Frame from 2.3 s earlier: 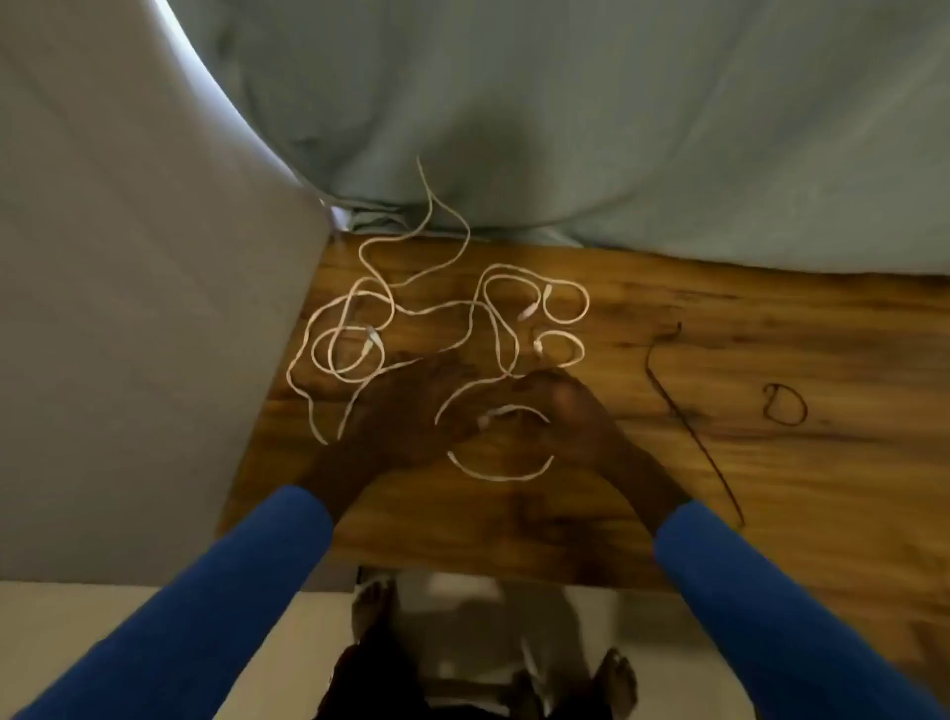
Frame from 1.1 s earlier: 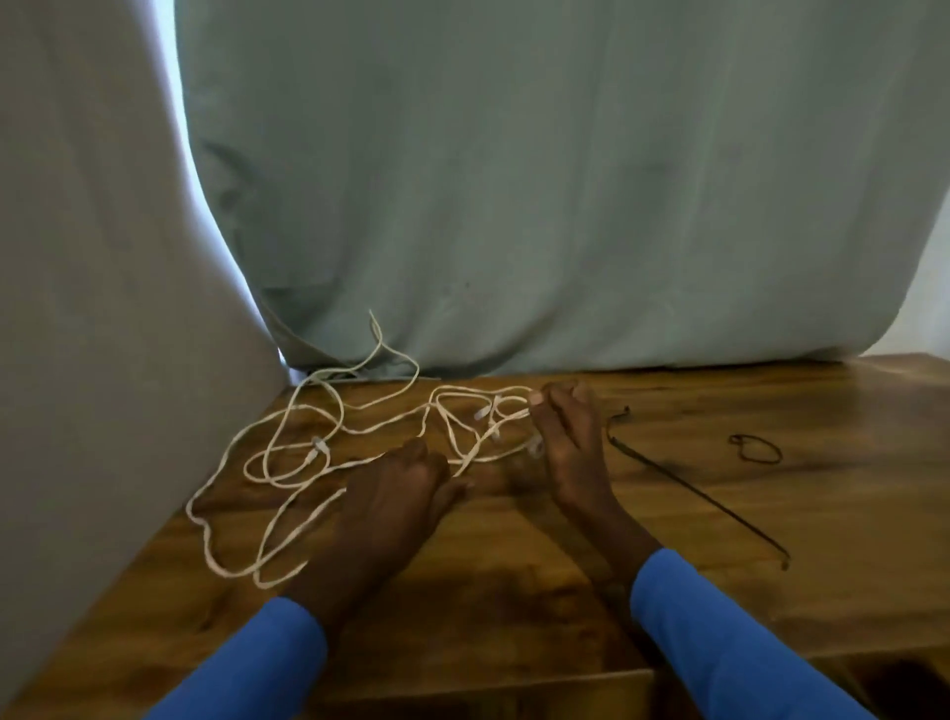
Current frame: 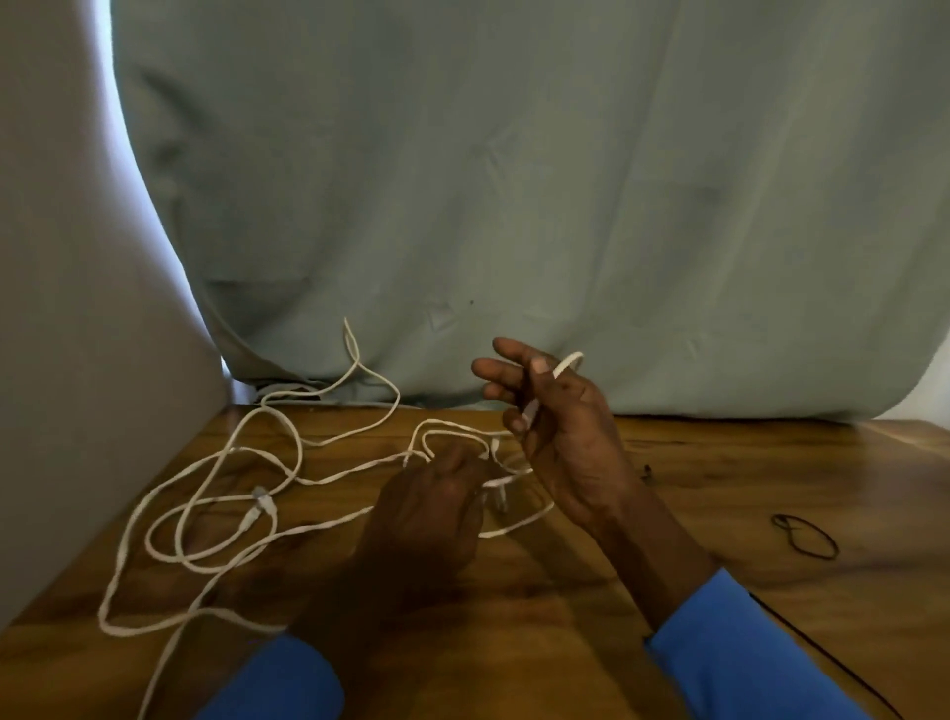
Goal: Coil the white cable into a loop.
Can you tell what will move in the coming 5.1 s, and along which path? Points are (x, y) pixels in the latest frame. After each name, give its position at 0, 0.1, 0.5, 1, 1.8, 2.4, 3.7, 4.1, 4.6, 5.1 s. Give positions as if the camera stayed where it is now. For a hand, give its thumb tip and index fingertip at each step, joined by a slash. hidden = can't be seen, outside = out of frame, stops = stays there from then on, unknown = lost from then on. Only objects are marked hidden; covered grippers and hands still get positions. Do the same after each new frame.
white cable: (505, 478) (520, 491) (522, 429) (502, 458) (491, 436) (595, 463) (469, 478) (486, 469) (489, 477) (557, 448)
left hand: (490, 491)/(510, 461) (504, 506)/(513, 461) (472, 457)/(468, 481) (482, 461)/(474, 480) (435, 437)/(431, 425) (546, 534)/(546, 464) (450, 460)/(459, 450) (487, 468)/(496, 496) (479, 461)/(478, 512) (515, 513)/(505, 505)
right hand: (531, 361)/(493, 350) (559, 343)/(525, 333) (482, 443)/(472, 492) (489, 463)/(477, 523) (523, 432)/(554, 499) (717, 419)/(727, 453) (482, 480)/(495, 551) (507, 459)/(547, 515) (497, 457)/(540, 513) (627, 404)/(646, 455)

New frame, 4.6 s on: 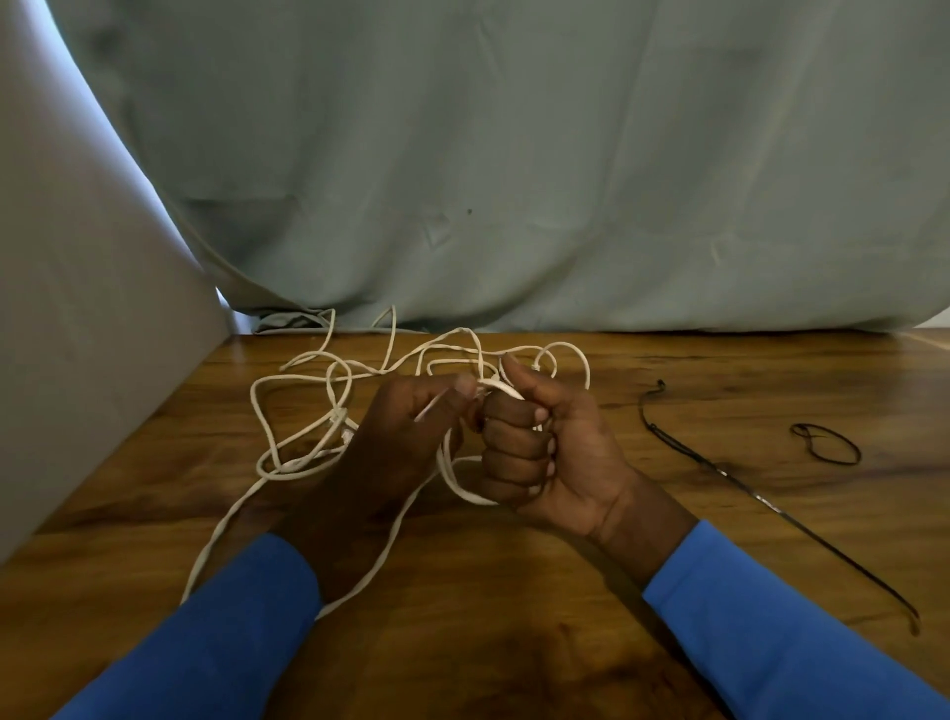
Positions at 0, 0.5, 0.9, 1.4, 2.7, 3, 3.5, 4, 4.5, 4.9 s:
white cable: (482, 386) (558, 358) (579, 442) (513, 365) (467, 411) (491, 399) (627, 349) (574, 417) (493, 375) (492, 392)
left hand: (471, 370)/(473, 424) (514, 426)/(506, 419) (555, 478)/(553, 469) (491, 406)/(479, 398) (468, 347)/(479, 410) (430, 354)/(439, 359) (512, 421)/(522, 393) (536, 440)/(551, 418) (475, 370)/(475, 354) (439, 343)/(392, 381)
right hand: (490, 365)/(536, 421) (636, 307)/(653, 357) (646, 320)/(626, 363) (504, 375)/(496, 420) (489, 387)/(511, 442) (547, 348)/(574, 394) (704, 329)/(720, 355) (628, 317)/(604, 352) (516, 350)/(510, 417) (541, 329)/(576, 384)

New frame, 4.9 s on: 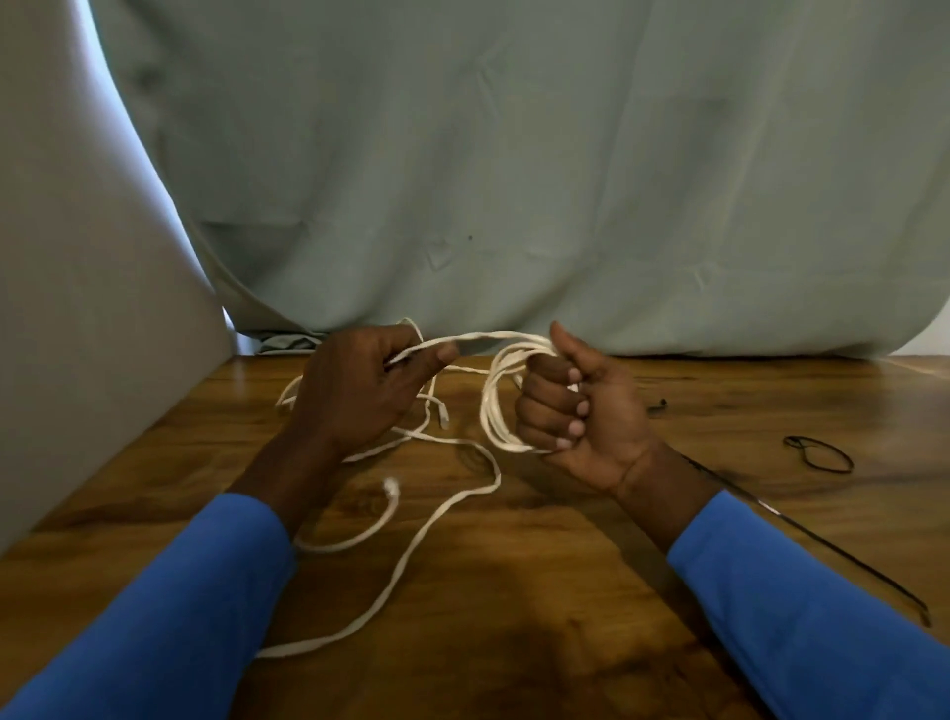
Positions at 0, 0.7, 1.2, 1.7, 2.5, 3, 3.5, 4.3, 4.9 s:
white cable: (497, 389) (571, 383) (521, 355) (488, 413) (527, 381) (540, 383) (491, 395) (502, 370) (616, 399)
left hand: (446, 341)/(399, 382) (521, 444)/(525, 430) (511, 420)/(502, 414) (460, 348)/(448, 349) (488, 395)/(483, 400) (518, 393)/(514, 412) (461, 353)/(484, 391) (476, 353)/(479, 372) (605, 377)/(605, 412)
right hand: (543, 328)/(577, 378) (636, 339)/(623, 366) (505, 364)/(499, 394) (521, 345)/(539, 409) (586, 323)/(589, 374) (594, 324)/(594, 376) (541, 346)/(529, 401) (523, 363)/(491, 368) (674, 347)/(616, 385)

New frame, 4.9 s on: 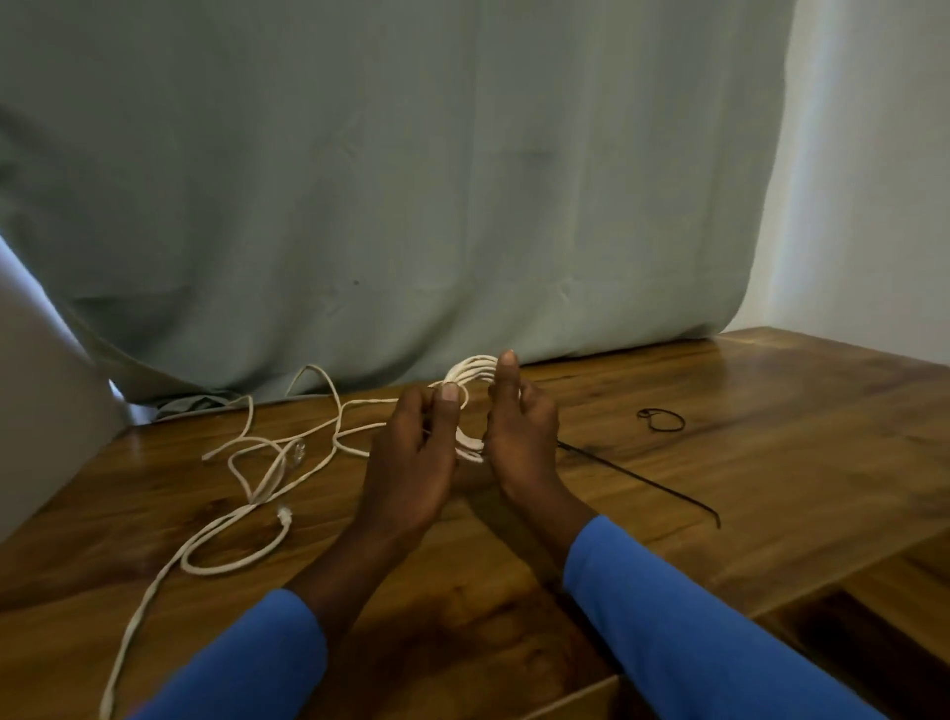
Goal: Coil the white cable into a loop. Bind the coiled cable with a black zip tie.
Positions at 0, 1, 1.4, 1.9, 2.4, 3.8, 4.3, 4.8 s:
white cable: (469, 401) (532, 426) (520, 434) (526, 433) (515, 442) (507, 452) (499, 457) (480, 452)
black zip tie: (579, 451) (494, 337) (462, 391) (454, 389) (466, 408) (463, 420) (477, 426) (482, 428)
left hand: (448, 384)/(461, 413) (497, 347)/(492, 355) (461, 400)/(462, 405) (448, 375)/(450, 380) (458, 402)/(468, 403) (511, 432)/(518, 429) (488, 434)/(503, 428) (474, 440)/(489, 435)
right hand: (509, 352)/(474, 390) (582, 381)/(546, 415) (549, 379)/(533, 432) (554, 381)/(532, 433) (540, 392)/(521, 423) (523, 391)/(513, 441) (511, 404)/(507, 446) (471, 445)/(476, 437)

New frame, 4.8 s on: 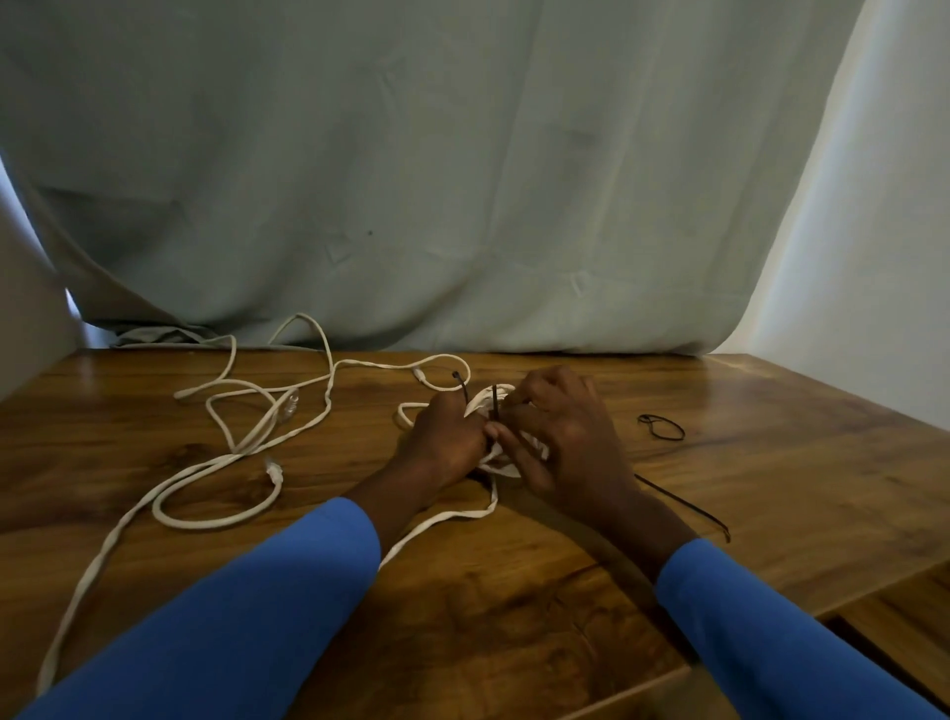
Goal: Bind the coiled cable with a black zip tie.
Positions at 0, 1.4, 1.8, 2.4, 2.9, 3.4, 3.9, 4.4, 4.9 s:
white cable: (497, 434) (473, 450) (472, 456) (472, 456) (472, 459) (473, 455) (474, 458) stops
black zip tie: (487, 410) (461, 394) (455, 397) (466, 393) (470, 404) (467, 398) (465, 402) (463, 406) (461, 410)
left hand: (489, 420)/(503, 417) (446, 365)/(463, 365) (446, 366)/(444, 346) (463, 377)/(465, 366) (468, 395)/(474, 375) (460, 393)/(470, 386) (456, 403)/(458, 390) (450, 403)/(460, 387) (456, 408)/(467, 394)
right hand: (496, 424)/(497, 417) (485, 383)/(470, 377) (473, 386)/(472, 375) (475, 385)/(477, 385) (469, 392)/(471, 397) (475, 390)/(472, 389) (477, 394)/(469, 399) (474, 399)/(466, 406) (472, 404)/(464, 410)

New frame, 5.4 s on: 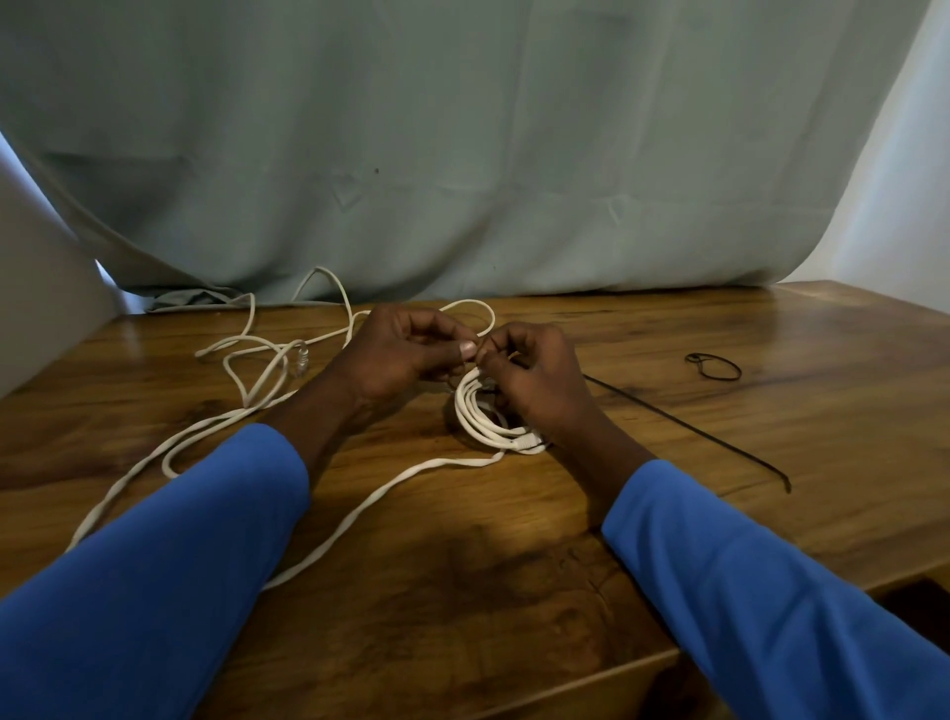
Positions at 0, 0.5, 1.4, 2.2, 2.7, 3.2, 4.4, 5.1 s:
black zip tie: (473, 361) (457, 375) (457, 372) (459, 364) (471, 362) (471, 365) (478, 354) (467, 354)
left hand: (472, 355)/(471, 341) (469, 361)/(471, 340) (466, 360)/(474, 342) (469, 351)/(473, 341) (469, 353)/(476, 342) (467, 358)/(475, 346) (471, 347)/(474, 324) (463, 348)/(453, 333)

